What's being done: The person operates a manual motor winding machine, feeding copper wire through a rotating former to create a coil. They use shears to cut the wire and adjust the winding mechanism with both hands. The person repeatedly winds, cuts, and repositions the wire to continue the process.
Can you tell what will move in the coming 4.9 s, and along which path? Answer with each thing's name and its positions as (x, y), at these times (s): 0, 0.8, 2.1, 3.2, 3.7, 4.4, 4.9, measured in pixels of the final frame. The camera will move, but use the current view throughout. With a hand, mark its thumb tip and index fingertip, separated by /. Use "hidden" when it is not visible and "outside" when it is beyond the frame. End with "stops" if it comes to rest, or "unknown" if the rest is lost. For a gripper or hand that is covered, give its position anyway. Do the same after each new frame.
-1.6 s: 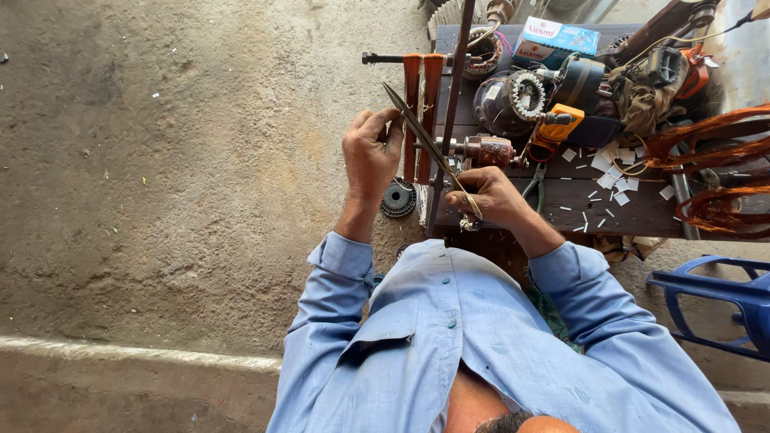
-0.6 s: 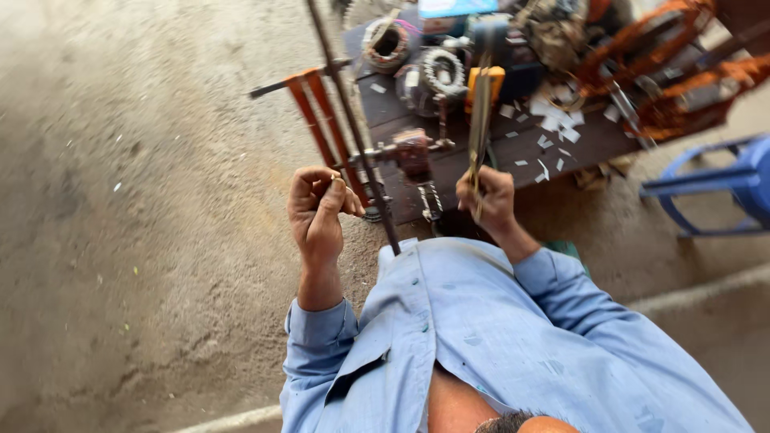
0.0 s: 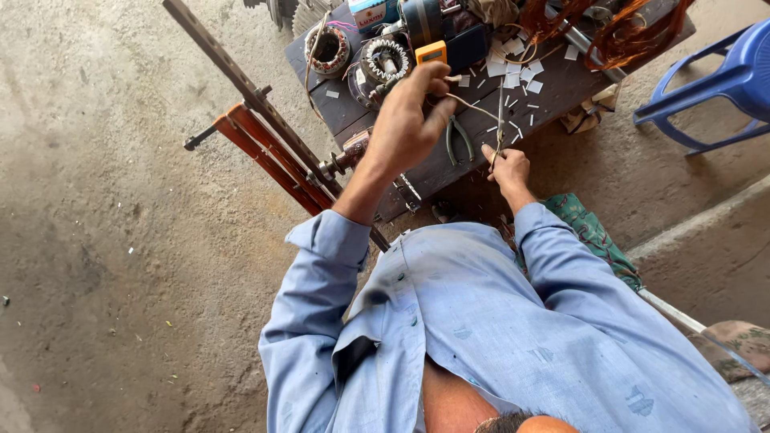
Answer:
large shears with brass handles: (499, 130) (476, 149) stops
winding former with copper coils: (279, 156) (279, 156) (307, 179) (311, 163) (303, 137) (316, 161) (294, 183)
metal crank handle of the winding machine: (368, 94) (368, 94) (372, 99) (357, 102) (392, 139) (417, 177) (397, 153)
thin copper wire with small guide sleeve: (452, 78) (297, 239) (350, 265) (370, 294) (369, 296) (374, 302) (375, 303)
left hand: (451, 100)/(445, 72) (296, 240)/(298, 238) (350, 278)/(352, 263) (372, 307)/(374, 292) (371, 309)/(373, 295) (374, 312)/(377, 299) (375, 314)/(378, 300)
right hand: (482, 144)/(490, 164) (442, 93)/(446, 81) (398, 73)/(390, 67) (366, 76)/(360, 72) (381, 112)/(382, 106) (430, 159)/(425, 150) (418, 120)/(416, 113)

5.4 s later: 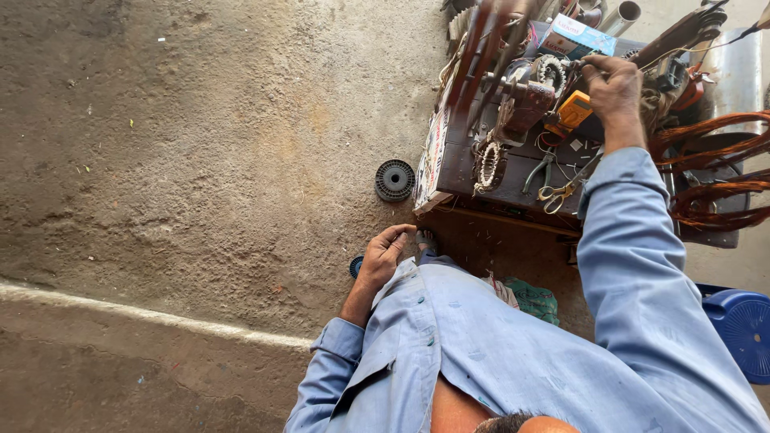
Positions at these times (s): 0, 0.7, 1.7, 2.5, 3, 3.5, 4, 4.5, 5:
winding former with copper coils: (484, 63) (479, 81) (477, 70) (476, 73) (477, 83) (468, 70) (475, 83) (470, 73) (462, 87)
metal crank handle of the winding machine: (580, 65) (535, 158) (571, 73) (555, 156) (589, 66) (537, 132) (560, 154) (582, 64) (533, 138)
right hand: (582, 64)/(580, 54) (535, 162)/(532, 156) (564, 67)/(568, 60) (563, 162)/(561, 153) (588, 64)/(587, 57) (532, 133)/(535, 135) (568, 159)/(567, 150) (583, 64)/(584, 56) (530, 137)/(534, 132)

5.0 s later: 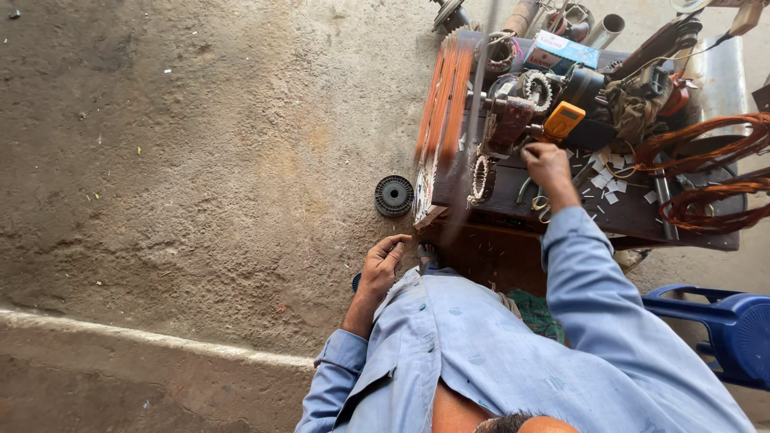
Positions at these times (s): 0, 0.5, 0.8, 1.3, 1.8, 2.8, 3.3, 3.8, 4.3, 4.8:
winding former with copper coils: (451, 102) (456, 81) (461, 77) (461, 91) (460, 103) (454, 109) (458, 89) (454, 109) (458, 84) (452, 110)
metal crank handle of the winding machine: (522, 148) (547, 157) (572, 91) (541, 109) (536, 176) (542, 120) (533, 181) (572, 93) (534, 134) (534, 181)
right hand: (518, 146)/(522, 142) (555, 163)/(554, 157) (577, 93)/(575, 87) (531, 106)/(534, 104) (537, 179)/(539, 172) (531, 122)/(533, 119) (535, 184)/(536, 176) (576, 95)/(577, 90) (527, 134)/(532, 127) (535, 185)/(539, 177)

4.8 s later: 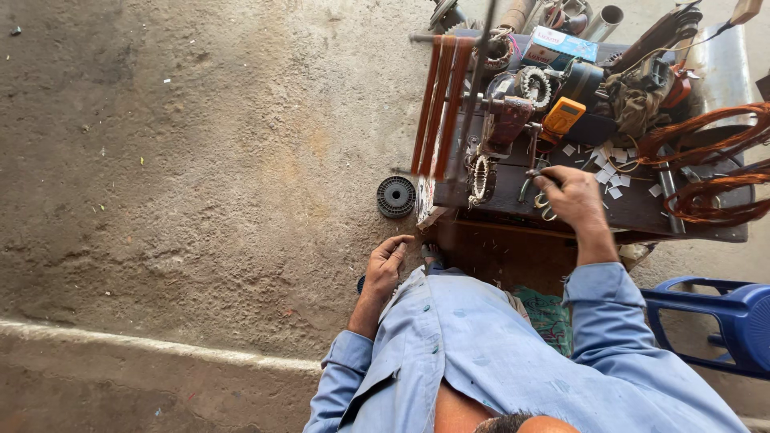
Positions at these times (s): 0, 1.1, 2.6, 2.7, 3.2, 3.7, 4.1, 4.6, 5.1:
winding former with copper coils: (449, 106) (452, 89) (452, 104) (453, 96) (458, 82) (456, 95) (457, 83) (458, 94) (453, 109)
metal crank handle of the winding machine: (535, 174) (525, 150) (525, 161) (525, 173) (568, 120) (547, 94) (526, 163) (557, 147) (558, 78)
right hand: (536, 179)/(540, 171) (518, 149)/(524, 147) (523, 161)/(524, 158) (524, 175)/(525, 171) (576, 124)/(575, 117) (542, 95)/(546, 88) (522, 162)/(525, 159) (567, 153)/(566, 146) (556, 83)/(558, 77)

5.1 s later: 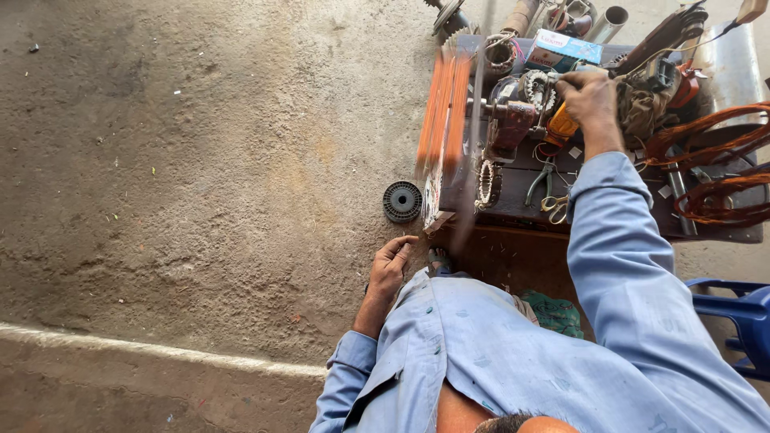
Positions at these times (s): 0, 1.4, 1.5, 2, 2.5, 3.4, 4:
winding former with copper coils: (452, 111) (449, 113) (452, 97) (449, 110) (455, 83) (447, 111) (444, 112)
metal crank handle of the winding machine: (556, 77) (567, 77) (557, 76) (525, 144) (548, 163) (532, 126) (538, 172)
right hand: (554, 82)/(556, 76) (568, 83)/(571, 74) (558, 79)/(561, 71) (525, 148)/(525, 144) (554, 168)/(553, 163) (534, 126)/(529, 117) (542, 176)/(544, 168)

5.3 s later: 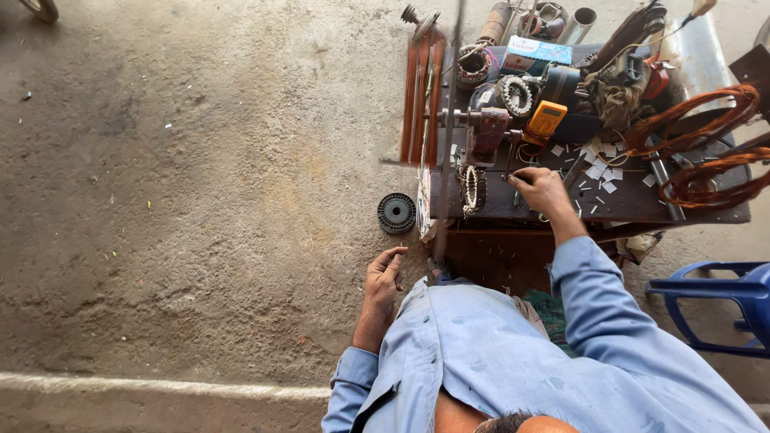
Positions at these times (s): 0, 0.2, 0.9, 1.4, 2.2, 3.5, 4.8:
winding former with copper coils: (428, 101) (426, 121) (429, 100) (427, 115) (429, 116) (427, 100) (430, 93)
metal crank handle of the winding machine: (510, 177) (522, 175) (527, 79) (509, 162) (544, 97) (520, 174) (538, 81)
right hand: (509, 177)/(512, 172) (526, 177)/(527, 173) (522, 83)/(525, 78) (505, 161)/(507, 158) (545, 99)/(547, 92) (521, 179)/(525, 169) (539, 93)/(544, 80)

